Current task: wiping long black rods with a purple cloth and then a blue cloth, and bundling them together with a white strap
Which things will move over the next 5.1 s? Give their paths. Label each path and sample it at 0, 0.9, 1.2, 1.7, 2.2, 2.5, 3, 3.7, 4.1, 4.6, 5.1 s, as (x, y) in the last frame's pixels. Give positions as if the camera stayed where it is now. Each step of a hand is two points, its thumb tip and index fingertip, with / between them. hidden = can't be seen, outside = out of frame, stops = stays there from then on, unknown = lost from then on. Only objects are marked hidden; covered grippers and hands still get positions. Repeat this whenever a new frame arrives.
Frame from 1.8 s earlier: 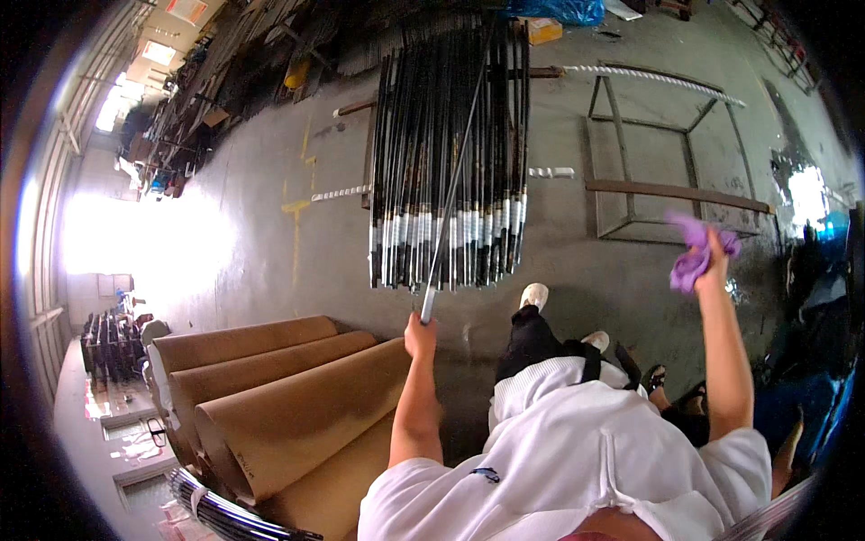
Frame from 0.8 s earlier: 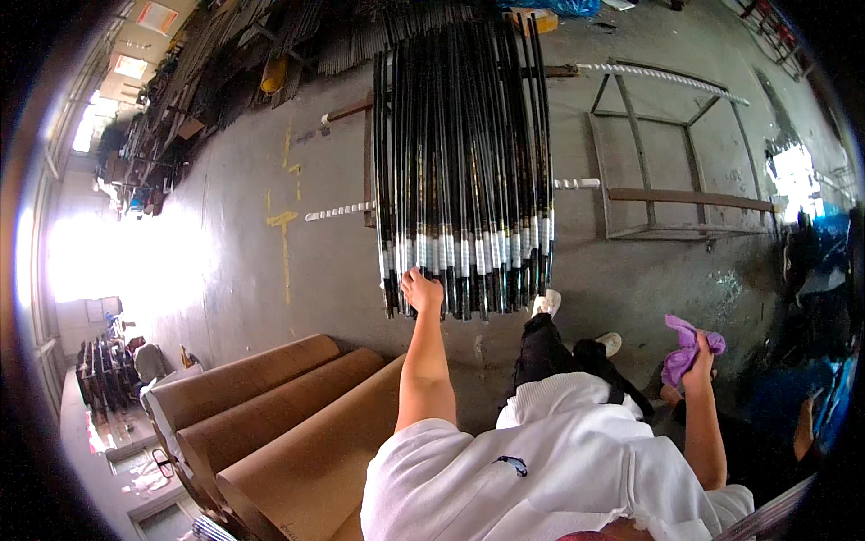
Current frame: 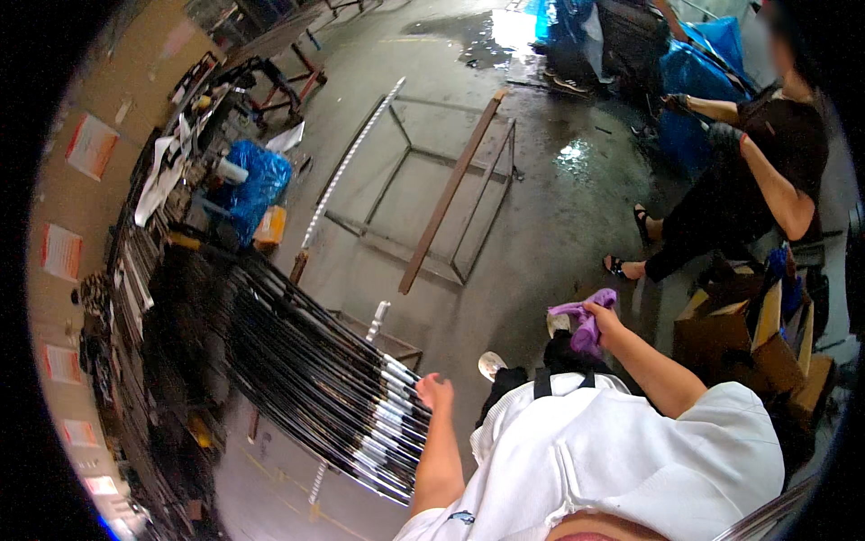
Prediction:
long black rod with white band: hidden (698, 76) (698, 76) (698, 76) (698, 76) (698, 76) (455, 125) (423, 109) (314, 179) (416, 149) (463, 254)
purple cloth: (587, 322) (605, 297) (604, 304) (602, 310) (624, 304) (634, 298) (658, 315) (533, 191) (524, 275) (425, 263) (460, 47)
left hand: (445, 383)/(436, 378) (521, 307)/(518, 305) (532, 302)/(531, 301) (572, 278)/(571, 279) (612, 242)/(608, 249) (572, 175)/(573, 191) (528, 142)/(535, 143) (524, 215)/(517, 205) (447, 248)/(438, 249) (460, 351)/(447, 357) (463, 503)/(458, 514)
right hand: (585, 303)/(584, 306) (602, 279)/(598, 283) (602, 288)/(599, 290) (602, 291)/(597, 294) (624, 285)/(617, 289) (637, 282)/(631, 286) (657, 297)/(649, 299) (522, 196)/(515, 203) (513, 266)/(511, 280) (408, 235)/(409, 246) (451, 8)/(449, 25)

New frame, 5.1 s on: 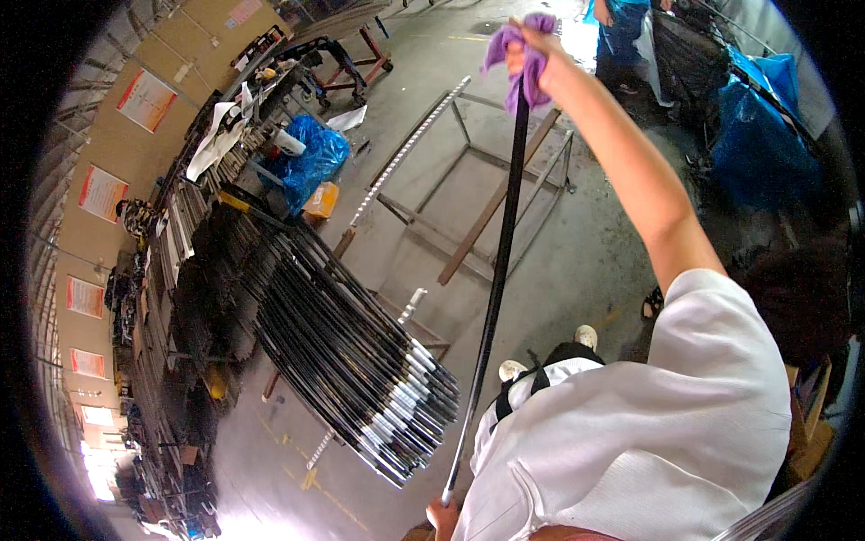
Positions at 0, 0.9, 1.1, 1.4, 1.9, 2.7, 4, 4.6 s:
long black rod with white band: (504, 250) (431, 269) (473, 245) (460, 298) (351, 383) (348, 355) (348, 353) hidden
purple cloth: (524, 57) (433, 212) (462, 100) (450, 56) (469, 264) (475, 249) stops
left hand: (454, 495)/(446, 503) (440, 418)/(435, 422) (470, 463)/(466, 464) (498, 472)/(493, 474) (485, 409)/(498, 416) (423, 410)/(428, 423) (415, 413)/(407, 421) (416, 417)/(411, 425)
right hand: (519, 17)/(516, 34) (415, 183)/(420, 197) (440, 82)/(447, 89) (437, 45)/(438, 50) (484, 252)/(468, 241) (485, 234)/(479, 231) (447, 311)/(447, 313) (442, 277)/(443, 276)

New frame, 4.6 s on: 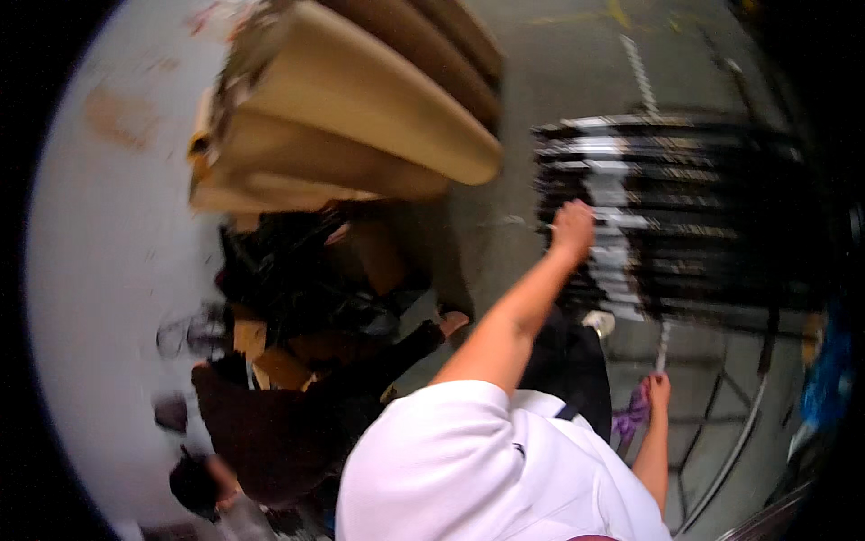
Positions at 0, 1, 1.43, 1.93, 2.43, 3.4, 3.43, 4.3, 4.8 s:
left hand: (579, 226)/(577, 211) (462, 260)/(463, 259) (451, 334)/(460, 343) (486, 340)/(498, 334) (508, 340)/(516, 330) (488, 332)/(501, 325) (485, 330)/(498, 323) (410, 287)/(420, 291) (376, 262)/(384, 266)
right hand: (648, 371)/(648, 372) (599, 273)/(598, 271) (503, 196)/(501, 195) (461, 197)/(465, 199) (451, 197)/(451, 199) (486, 204)/(485, 204) (486, 207)/(484, 206) (503, 209)/(506, 211) (471, 206)/(477, 212)

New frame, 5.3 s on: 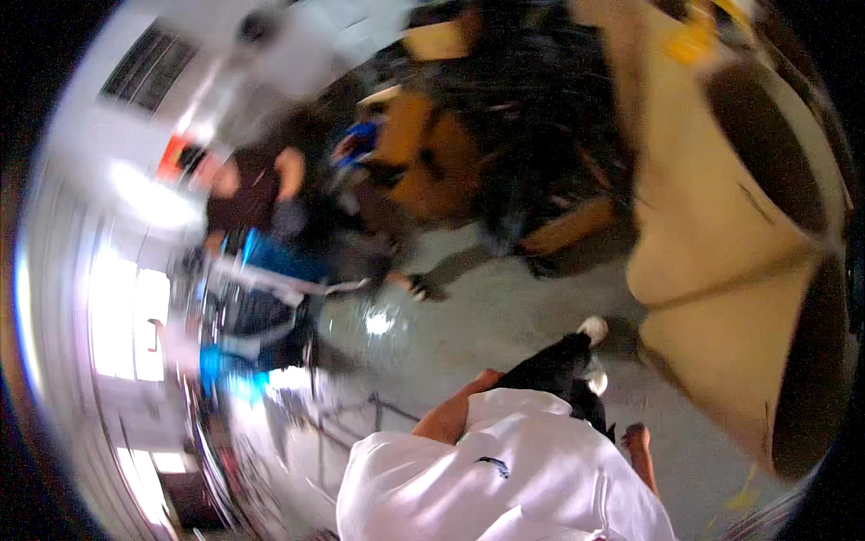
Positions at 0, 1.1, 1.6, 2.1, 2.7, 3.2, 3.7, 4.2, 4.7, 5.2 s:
white strap: hidden (459, 269) (754, 311) hidden (814, 361) hidden hidden hidden hidden hidden
white strap: hidden (399, 271) (553, 334) (583, 347) (652, 330) (631, 350) (590, 472) outside outside outside
left hand: (504, 366)/(504, 371) (402, 245)/(424, 248) (562, 287)/(578, 310) (615, 310)/(619, 324) (645, 348)/(637, 357) (648, 368)/(634, 375) (625, 466)/(604, 474) outside outside outside
right hand: (625, 431)/(626, 432) (467, 302)/(473, 291) (734, 343)/(716, 344) unknown

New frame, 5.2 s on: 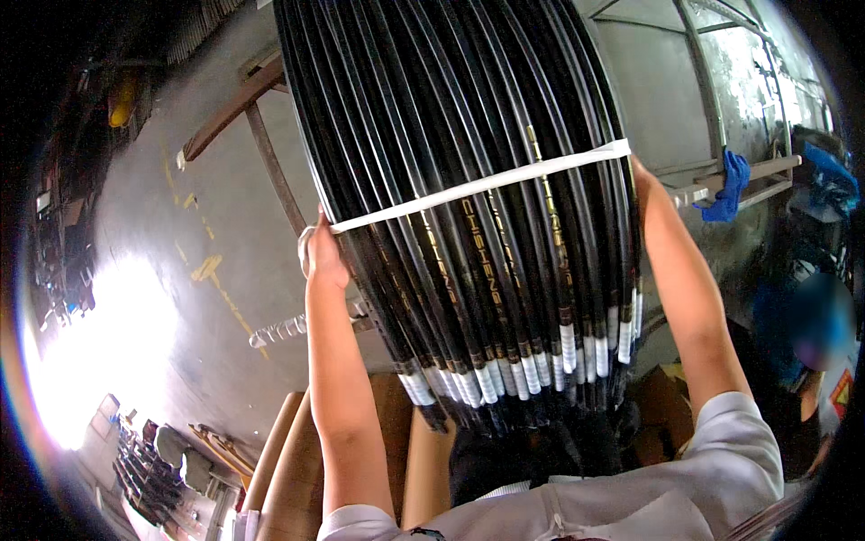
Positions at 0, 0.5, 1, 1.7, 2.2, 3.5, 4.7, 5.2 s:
white strap: (480, 185) (467, 250) (475, 266) (406, 286) (364, 207) (354, 243) (371, 240) (364, 243)
bundle of long black rods: (466, 156) (431, 182) (425, 186) (338, 191) (339, 212) (394, 271) stops
left hand: (321, 205)/(341, 209) (374, 200)/(392, 206) (384, 214)/(404, 220) (308, 250)/(335, 248) (277, 245)/(305, 213) (355, 249)/(373, 243) (380, 251)/(380, 184) (348, 266)/(371, 177)
right hand: (603, 140)/(584, 155) (521, 156)/(505, 175) (523, 137)/(504, 160) (486, 161)/(462, 167) (387, 273)/(355, 176) (373, 228)/(384, 218) (420, 258)/(420, 250) (413, 253)/(419, 246)

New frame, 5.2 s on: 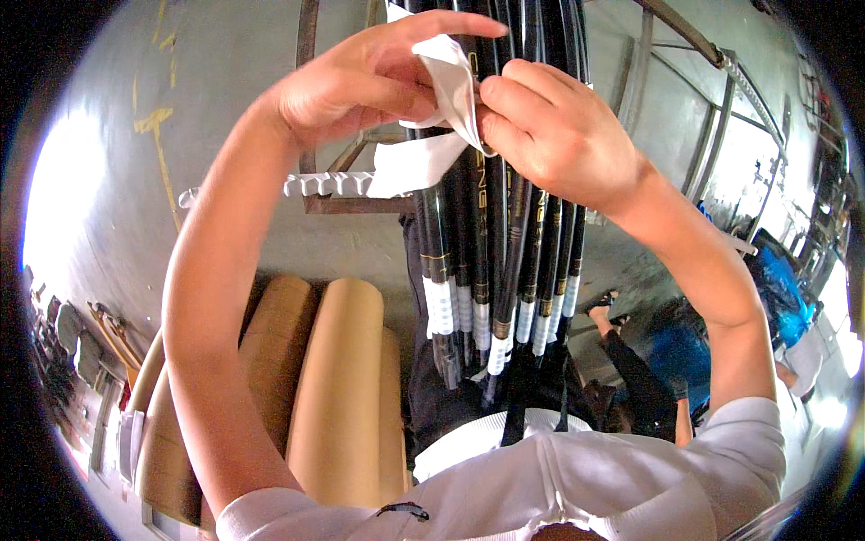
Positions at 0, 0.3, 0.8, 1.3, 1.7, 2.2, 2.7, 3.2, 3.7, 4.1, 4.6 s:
white strap: (453, 97) (445, 120) (466, 88) (435, 101) (503, 85) (488, 83) (497, 95) (475, 102) (470, 110) (485, 101) (472, 102)
left hand: (438, 108)/(494, 45) (368, 43)/(414, 14) (260, 67)/(276, 69) (282, 185)/(282, 185) (479, 67)/(486, 46) (476, 74)/(492, 43) (496, 89)/(503, 69) (470, 89)/(509, 68) (501, 96)/(513, 77) (459, 62)/(451, 48) (451, 290)/(370, 201)
right hand: (496, 132)/(507, 129) (478, 138)/(490, 129) (583, 91)/(564, 90) (481, 103)/(479, 99) (506, 133)/(498, 126) (521, 93)/(533, 101) (522, 107)/(534, 98) (522, 127)/(539, 125) (530, 133)/(536, 138) (545, 136)/(550, 126) (604, 156)/(580, 129)

